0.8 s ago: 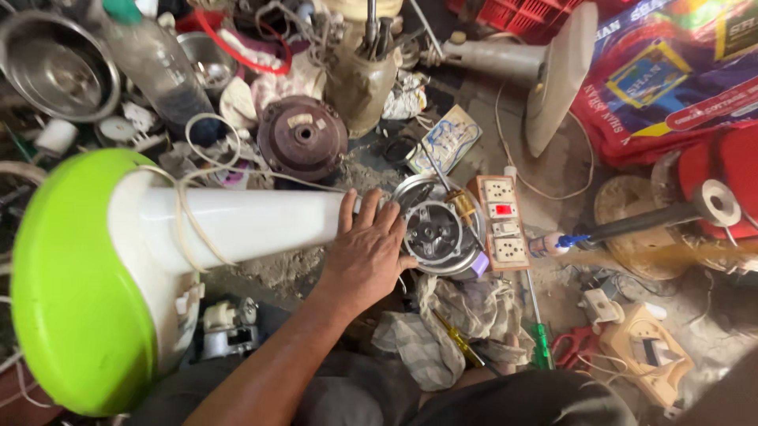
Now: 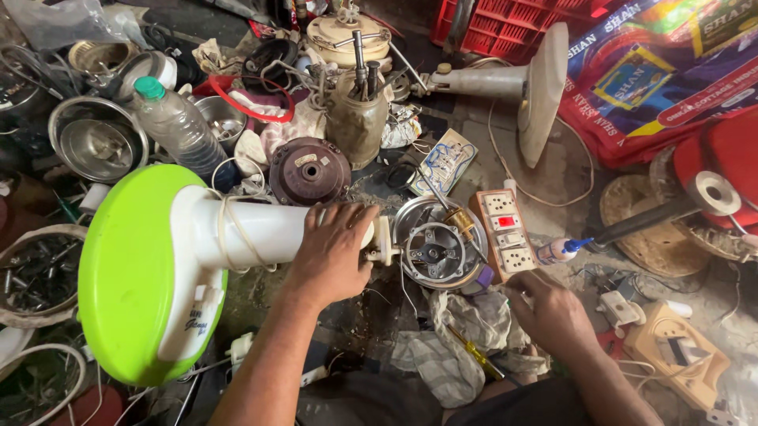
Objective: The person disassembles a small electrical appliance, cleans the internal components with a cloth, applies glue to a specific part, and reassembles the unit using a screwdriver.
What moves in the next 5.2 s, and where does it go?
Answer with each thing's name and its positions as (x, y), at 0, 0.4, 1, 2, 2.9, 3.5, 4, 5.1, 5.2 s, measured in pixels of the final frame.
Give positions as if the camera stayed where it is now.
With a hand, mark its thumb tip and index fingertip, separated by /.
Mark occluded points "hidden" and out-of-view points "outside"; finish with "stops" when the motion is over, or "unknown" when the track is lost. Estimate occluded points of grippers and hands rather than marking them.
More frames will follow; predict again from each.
white fan stand with green base: (231, 251) (224, 253) (172, 200) (364, 243) (353, 267) (362, 286) (359, 276) stops
dirty grey cloth rag: (456, 349) (456, 349) (456, 349) (482, 325) (486, 311) (504, 267) outside (361, 306) (381, 270)
steel mixer jar: (439, 240) (439, 240) (447, 234) (485, 224) stops
left hand: (368, 267)/(373, 204) (352, 257)/(363, 207) (212, 164)/(117, 93) (387, 194)/(315, 174) (377, 135)/(360, 134) (398, 140)/(374, 137) (380, 329)/(380, 324) (322, 182)/(307, 181) (346, 169)/(334, 168)
right hand: (511, 295)/(513, 283) (486, 276)/(492, 266) (471, 234)/(477, 225) (464, 308)/(470, 288) (505, 234)/(499, 209) (386, 230)/(395, 203) (488, 336)/(465, 310) (443, 203)/(436, 219) (438, 194)/(427, 202)

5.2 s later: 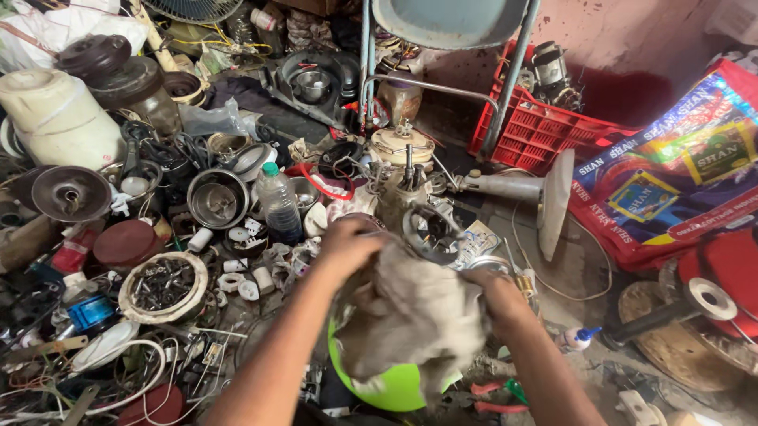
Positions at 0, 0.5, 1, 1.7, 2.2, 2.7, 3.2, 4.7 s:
white fan stand with green base: (393, 314) (393, 314) (393, 314) (393, 314) (393, 314) (393, 314) (398, 341) (407, 338)
dirty grey cloth rag: (409, 310) (409, 328) (377, 294) (429, 334) (554, 388) (429, 223) (419, 277) hidden
left hand: (390, 239)/(380, 237) (418, 243)/(432, 240) (340, 228)/(336, 224) (363, 319)/(355, 320) outside/(457, 396) (391, 214)/(402, 198) (403, 327)/(414, 298) (422, 322)/(410, 271)
right hand: (462, 269)/(452, 276) (421, 301)/(423, 285) (440, 284)/(441, 296) (509, 301)/(494, 315) (631, 290)/(640, 299) (484, 227)/(481, 229) (481, 290)/(476, 276) (566, 372)/(567, 359)

